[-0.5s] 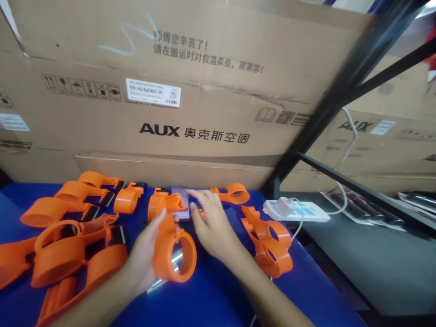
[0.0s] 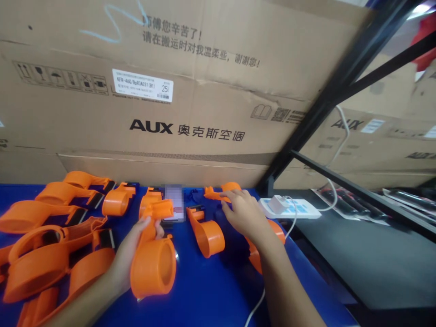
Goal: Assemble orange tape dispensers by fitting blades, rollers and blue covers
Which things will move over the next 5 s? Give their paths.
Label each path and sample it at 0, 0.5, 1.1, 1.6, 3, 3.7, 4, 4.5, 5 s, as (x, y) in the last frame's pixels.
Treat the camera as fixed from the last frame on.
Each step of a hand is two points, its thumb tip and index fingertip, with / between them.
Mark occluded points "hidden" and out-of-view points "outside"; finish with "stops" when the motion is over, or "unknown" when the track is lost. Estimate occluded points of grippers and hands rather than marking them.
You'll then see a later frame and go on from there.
orange tape dispenser body: (153, 254) (154, 261) (132, 264) (136, 261) (134, 262) (138, 263) (140, 272) (142, 276) (145, 275)
silver metal blade: hidden hidden hidden hidden hidden (181, 218) (182, 212) stops
left hand: (155, 217)/(156, 223) (157, 218)/(153, 226) (135, 215)/(138, 232) (138, 215)/(140, 233) (139, 214)/(140, 234) (145, 215)/(144, 234) (151, 220)/(149, 226) (153, 223)/(151, 224) (153, 223)/(153, 224)
right hand: (224, 201)/(220, 196) (210, 203)/(208, 199) (170, 246)/(157, 236) (180, 244)/(164, 233) (172, 255)/(171, 261) (186, 222)/(183, 222) (189, 217)/(187, 215) (190, 213)/(189, 214) (189, 212)/(189, 215)

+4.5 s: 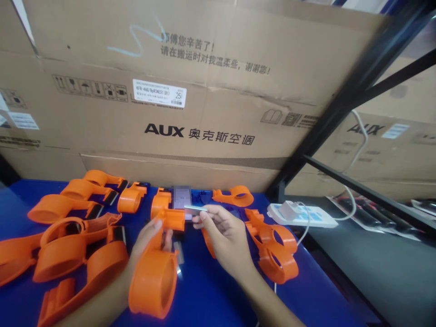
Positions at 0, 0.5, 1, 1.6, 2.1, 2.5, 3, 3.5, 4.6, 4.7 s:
orange tape dispenser body: (154, 269) (157, 268) (162, 273) (161, 270) (144, 266) (146, 269) (152, 261) (170, 274) (162, 272) (162, 272)
silver metal blade: (196, 208) (195, 209) (190, 213) (181, 207) (158, 204) (163, 207) (163, 205) (179, 214) (165, 213) (165, 212)
small black roller piece: hidden hidden hidden hidden hidden hidden (182, 222) (179, 220) (166, 219) (166, 219)
left hand: (165, 220)/(163, 222) (165, 220)/(164, 222) (171, 220)/(172, 235) (165, 220)/(163, 233) (146, 214)/(153, 237) (150, 215)/(156, 240) (154, 212)/(157, 237) (176, 224)/(178, 222) (168, 216)/(166, 240) (168, 216)/(166, 240)
right hand: (201, 212)/(200, 214) (200, 211)/(200, 214) (194, 216)/(192, 218) (198, 219)/(191, 212) (181, 241)/(174, 221) (178, 246)/(175, 242) (191, 232)/(186, 232) (190, 227)/(183, 217) (215, 196)/(211, 192) (211, 193)/(207, 190)

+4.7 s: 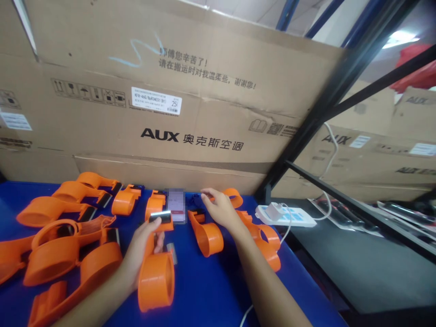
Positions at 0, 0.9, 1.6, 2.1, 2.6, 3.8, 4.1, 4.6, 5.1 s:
orange tape dispenser body: (156, 269) (158, 273) (158, 272) (153, 272) (159, 272) (166, 272) (167, 272) (163, 274) (161, 285)
small black roller piece: (161, 219) (165, 222) (165, 221) (159, 219) (161, 219) (159, 222) (160, 220) (161, 221) (163, 234)
small blue plastic flap: hidden hidden (198, 193) (181, 215) (176, 220) (171, 223) (171, 221) (174, 230) (175, 239)
left hand: (163, 216)/(160, 239) (167, 220)/(163, 234) (167, 220)/(163, 233) (159, 216)/(160, 243) (160, 218)/(165, 243) (167, 221)/(162, 240) (168, 222)/(163, 241) (170, 225)/(168, 235) (174, 246)/(175, 215)
right hand: (203, 194)/(200, 192) (194, 203)/(196, 198) (201, 192)/(201, 194) (191, 220)/(184, 222) (181, 224)/(175, 220) (178, 223)/(173, 223) (177, 225)/(177, 230) (181, 222)/(178, 219) (177, 228)/(171, 216)

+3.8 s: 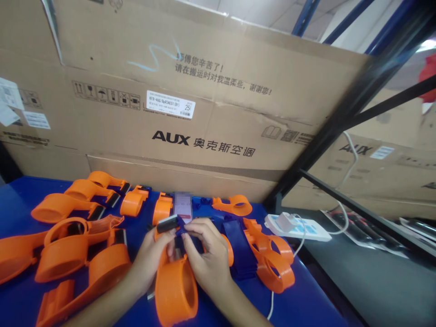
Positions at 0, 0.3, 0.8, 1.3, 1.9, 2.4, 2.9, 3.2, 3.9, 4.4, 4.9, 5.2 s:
orange tape dispenser body: (174, 280) (175, 280) (172, 282) (171, 295) (175, 282) (152, 282) (144, 285) (145, 285) (154, 285) (157, 285) (166, 286) (206, 285)
small black roller piece: (168, 226) (169, 225) (170, 225) (172, 240) hidden hidden hidden hidden hidden hidden hidden hidden
small blue plastic flap: (181, 229) (181, 226) (184, 236) (185, 246) (179, 239) hidden hidden hidden hidden hidden (162, 230) (174, 251)
blue plastic side cover: (238, 241) (238, 241) (238, 241) (238, 241) (238, 241) (238, 241) (238, 241) (238, 241) (237, 246) (238, 242) (238, 231) (219, 235)
left hand: (177, 226)/(170, 246) (178, 227)/(171, 247) (179, 231)/(177, 240) (184, 253)/(184, 220) (183, 243)/(188, 221) (149, 212)/(173, 221) (146, 214)/(170, 225) (148, 214)/(169, 221) (155, 216)/(174, 225) (158, 218)/(176, 228) (163, 222)/(184, 232) (177, 249)/(182, 229)
right hand: (188, 230)/(184, 229) (187, 231)/(187, 236) (192, 228)/(189, 226) (189, 235)/(182, 221) (185, 239)/(192, 224) (183, 236)/(178, 222) (168, 263)/(163, 258) (176, 251)/(166, 249) (236, 222)/(232, 213) (242, 216)/(239, 205) (249, 210)/(243, 203) (230, 226)/(225, 215)

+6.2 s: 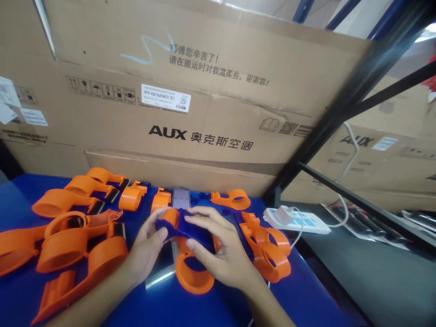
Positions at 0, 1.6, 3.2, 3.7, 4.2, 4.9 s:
orange tape dispenser body: (191, 259) (186, 216) (188, 221) (167, 246) (140, 264) (130, 279)
small black roller piece: hidden hidden (176, 186) (152, 204) (136, 224) (139, 229)
blue plastic side cover: (193, 230) (186, 236) (183, 203) hidden hidden hidden
left hand: (167, 225)/(167, 210) (171, 235)/(159, 218) (159, 215)/(167, 204) unknown
right hand: (190, 239)/(184, 220) (188, 246)/(184, 222) (196, 214)/(192, 204) (181, 228)/(172, 222) (158, 251)/(149, 240) (146, 267)/(146, 253)

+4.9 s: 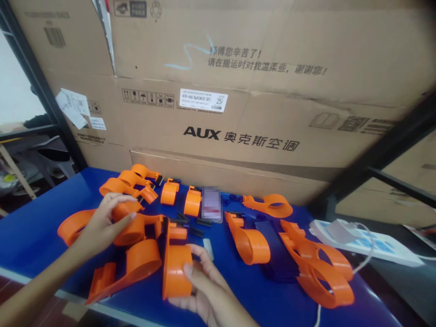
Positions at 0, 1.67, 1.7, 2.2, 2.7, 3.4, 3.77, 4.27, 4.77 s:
orange tape dispenser body: (176, 265) (164, 235) stops
orange tape dispenser body: (129, 207) (220, 251) (220, 255) (209, 231) (195, 230) (203, 248) (200, 251) (199, 250) hidden
silver metal blade: hidden hidden hidden hidden hidden (223, 231) (218, 229) (244, 223) (238, 221)
right hand: (187, 258)/(184, 245) (231, 203)/(222, 197) (230, 203)/(221, 197) (222, 221)/(218, 209) (213, 238)/(209, 237) (219, 233)/(218, 221) (221, 230)/(219, 222) (242, 226)/(235, 229) (238, 224)/(234, 229)

